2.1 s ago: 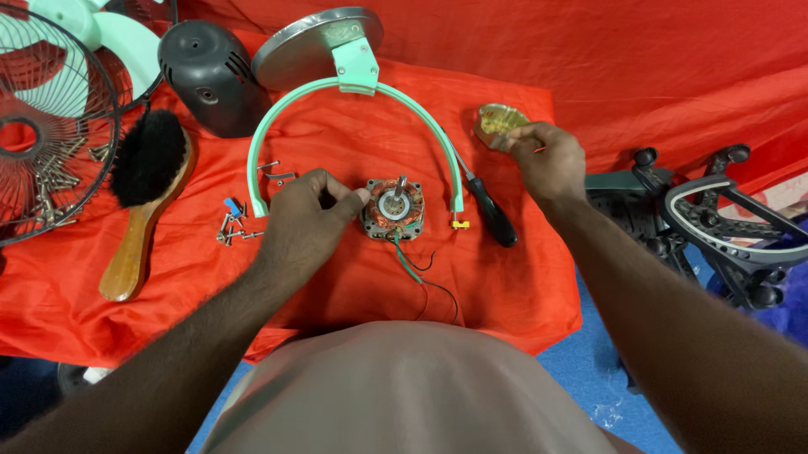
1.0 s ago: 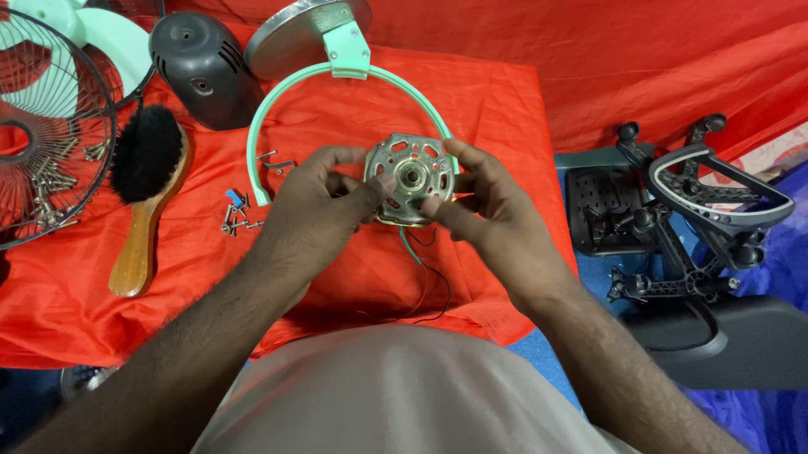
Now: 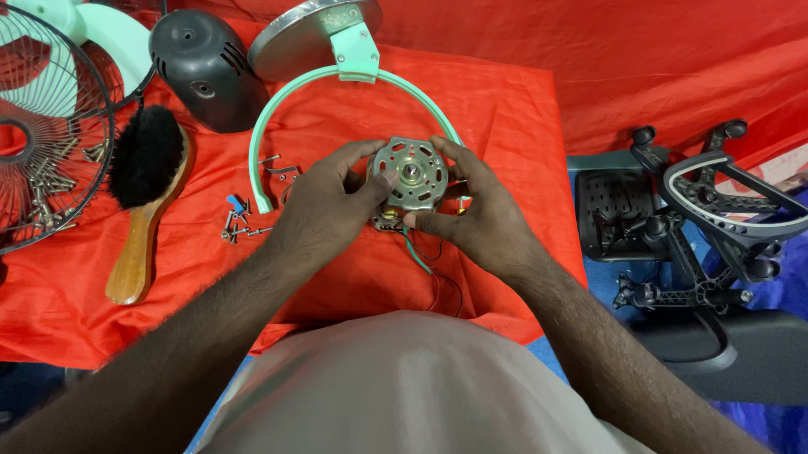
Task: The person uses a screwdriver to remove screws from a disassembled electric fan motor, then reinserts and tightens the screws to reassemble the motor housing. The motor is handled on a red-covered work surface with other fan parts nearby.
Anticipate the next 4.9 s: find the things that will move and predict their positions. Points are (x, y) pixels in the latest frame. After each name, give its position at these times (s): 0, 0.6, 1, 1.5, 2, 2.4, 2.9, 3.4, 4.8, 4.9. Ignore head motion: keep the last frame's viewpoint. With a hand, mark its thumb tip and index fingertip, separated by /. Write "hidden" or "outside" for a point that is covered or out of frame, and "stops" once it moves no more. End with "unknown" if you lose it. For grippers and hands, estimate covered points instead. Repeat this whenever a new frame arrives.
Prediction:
perforated metal motor end cover: (410, 174) (406, 191) (407, 189) (405, 190) (399, 183) (396, 181) (401, 165) (425, 160) (404, 157) (403, 157)
left hand: (392, 179)/(381, 147) (388, 193)/(377, 167) (387, 193)/(379, 167) (385, 192)/(381, 170) (377, 185)/(375, 174) (374, 183)/(373, 167) (378, 186)/(355, 133) (416, 214)/(401, 195) (377, 175)/(380, 155) (376, 178)/(377, 159)
right hand: (406, 223)/(433, 140) (404, 236)/(434, 161) (411, 233)/(431, 160) (422, 238)/(438, 198) (401, 241)/(399, 247) (407, 235)/(407, 232) (432, 204)/(424, 193) (452, 174)/(437, 161) (419, 205)/(401, 113) (421, 204)/(399, 111)

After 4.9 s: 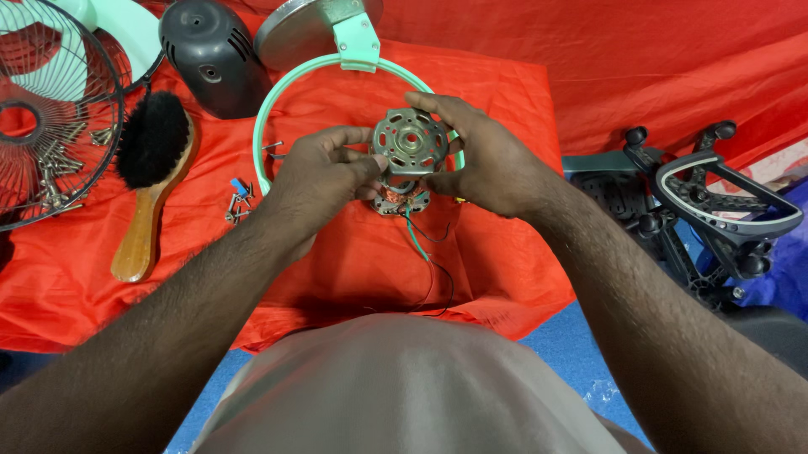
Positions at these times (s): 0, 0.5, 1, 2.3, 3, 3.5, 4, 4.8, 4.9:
perforated metal motor end cover: (409, 141) (408, 164) (405, 169) (406, 154) (402, 162) (402, 170) (396, 173) stops
left hand: (382, 161)/(383, 144) (382, 181)/(378, 161) (384, 183)/(376, 171) (387, 127)/(380, 173) (387, 161)/(380, 190) (389, 178)/(376, 186) (386, 180)/(376, 190) (327, 222)/(321, 225) (317, 221)/(310, 228)
right hand: (426, 188)/(406, 95) (423, 206)/(415, 120) (414, 208)/(401, 137) (427, 133)/(424, 167) (422, 159)/(417, 175) (420, 175)/(411, 173) (416, 176)/(412, 180) (484, 192)/(507, 167) (484, 191)/(498, 171)

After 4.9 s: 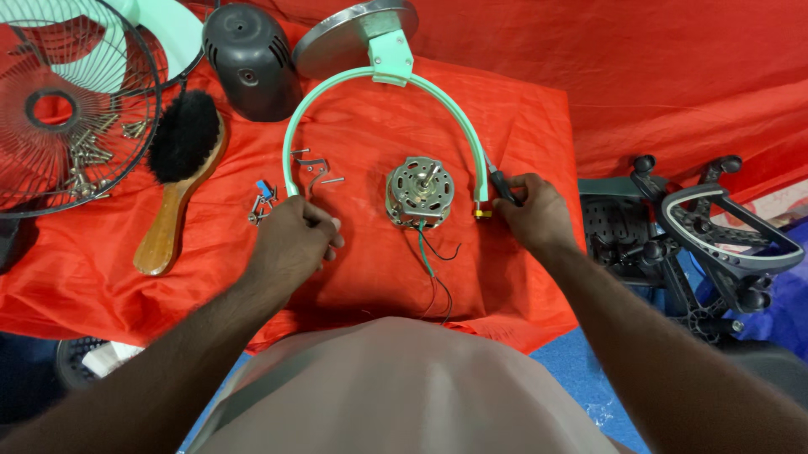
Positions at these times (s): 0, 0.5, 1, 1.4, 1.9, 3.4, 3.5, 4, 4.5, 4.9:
black-handled screwdriver: (500, 183) (492, 150) (486, 182) (490, 186) (487, 196) (494, 183) (493, 182) (503, 173) (531, 159) (547, 144)
long silver screw: hidden hidden hidden hidden hidden (425, 206) (427, 205) (444, 195) (461, 172) (477, 154)
left hand: (334, 222)/(326, 228) (337, 186)/(329, 177) (333, 187)/(331, 176) (336, 201)/(330, 192) (342, 204)/(337, 196) (301, 179)/(307, 169) (301, 183)/(302, 173) (309, 173)/(303, 170) (333, 169)/(332, 191) (363, 159)/(364, 178)
right hand: (497, 204)/(512, 186) (490, 157)/(477, 170) (446, 198)/(451, 220) (448, 198)/(452, 221) (439, 208)/(448, 231) (447, 209)/(446, 216) (450, 212)/(448, 216) (460, 199)/(451, 197) (476, 179)/(474, 184) (487, 165)/(486, 164)

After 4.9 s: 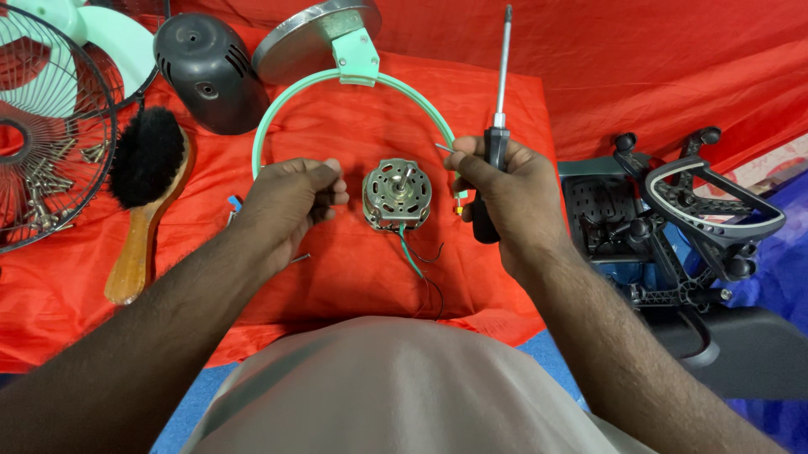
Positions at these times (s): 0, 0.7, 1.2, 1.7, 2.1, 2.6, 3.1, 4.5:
perforated metal motor end cover: (399, 190) (399, 190) (399, 190) (399, 190) (399, 190) (396, 198) (380, 193) (395, 195)
fan motor body with shaft and wires: (395, 208) (395, 208) (395, 208) (395, 208) (395, 208) (383, 209) (366, 178) (373, 189)
black-handled screwdriver: (497, 135) (380, 126) (369, 149) (368, 153) (406, 147) (437, 182) (426, 171) (487, 223)
long silver screw: (444, 148) (380, 169) hidden hidden hidden hidden hidden (393, 171)
left hand: (333, 162)/(335, 181) (350, 184)/(347, 185) (362, 190)/(361, 192) (360, 185)/(361, 191) (353, 194)/(354, 198) (364, 196)/(367, 197) (355, 176)/(350, 175) (361, 158)/(361, 163)
right hand: (455, 158)/(455, 158) (384, 161)/(388, 160) (385, 180)/(387, 173) (378, 181)/(391, 176) (388, 172)/(413, 165) (418, 198)/(419, 198) (397, 199)/(399, 174) (495, 246)/(500, 229)

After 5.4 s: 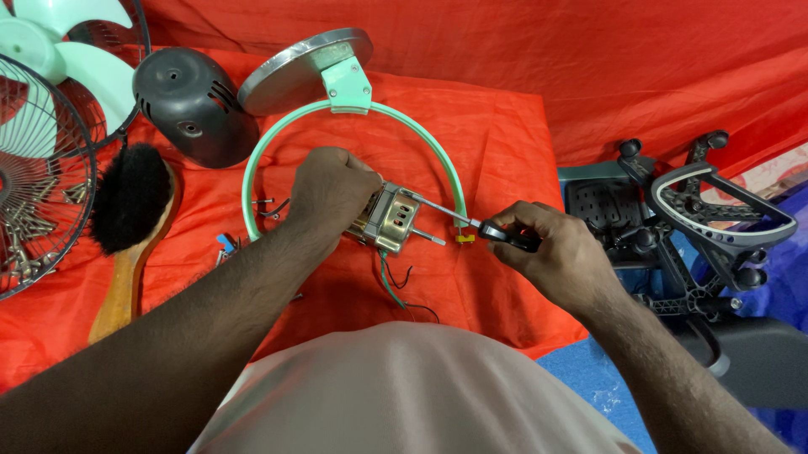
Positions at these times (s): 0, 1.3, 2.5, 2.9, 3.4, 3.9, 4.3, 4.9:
fan motor body with shaft and wires: (375, 214) (374, 212) (375, 213) (379, 209) (379, 203) (374, 198) stops
black-handled screwdriver: (489, 230) (485, 224) (486, 223) (488, 222) (488, 215) (480, 225) (475, 231) (465, 237)
left hand: (375, 182)/(366, 187) (376, 181)/(368, 185) (370, 188)/(375, 180) (397, 223)/(379, 182) (402, 232)/(372, 182) (386, 223)/(381, 172) (376, 223)/(380, 171) (375, 216)/(378, 170)
right hand: (498, 252)/(496, 234) (491, 242)/(496, 225) (496, 249)/(503, 233) (500, 242)/(505, 240) (499, 231)/(511, 229) (495, 253)/(507, 249) (492, 243)/(494, 257) (466, 266)/(484, 255)

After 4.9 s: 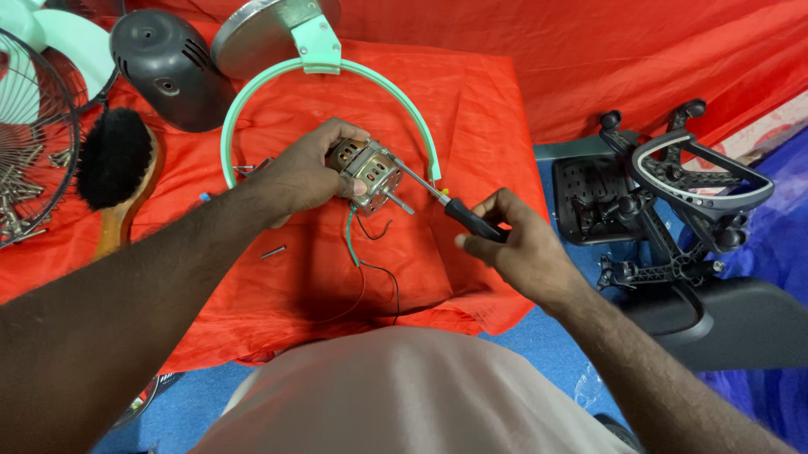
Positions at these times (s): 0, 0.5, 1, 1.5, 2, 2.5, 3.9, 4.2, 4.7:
left hand: (365, 189)/(368, 144) (363, 193)/(366, 148) (365, 196)/(367, 149) (369, 197)/(366, 123) (366, 197)/(374, 140) (370, 194)/(375, 127) (365, 194)/(376, 140) stops
right hand: (456, 235)/(474, 227) (472, 230)/(490, 221) (481, 225)/(488, 236) (471, 242)/(487, 223) (472, 235)/(489, 220) (472, 243)/(489, 227) (482, 223)/(493, 225) (474, 230)/(494, 209) (474, 235)/(492, 220)

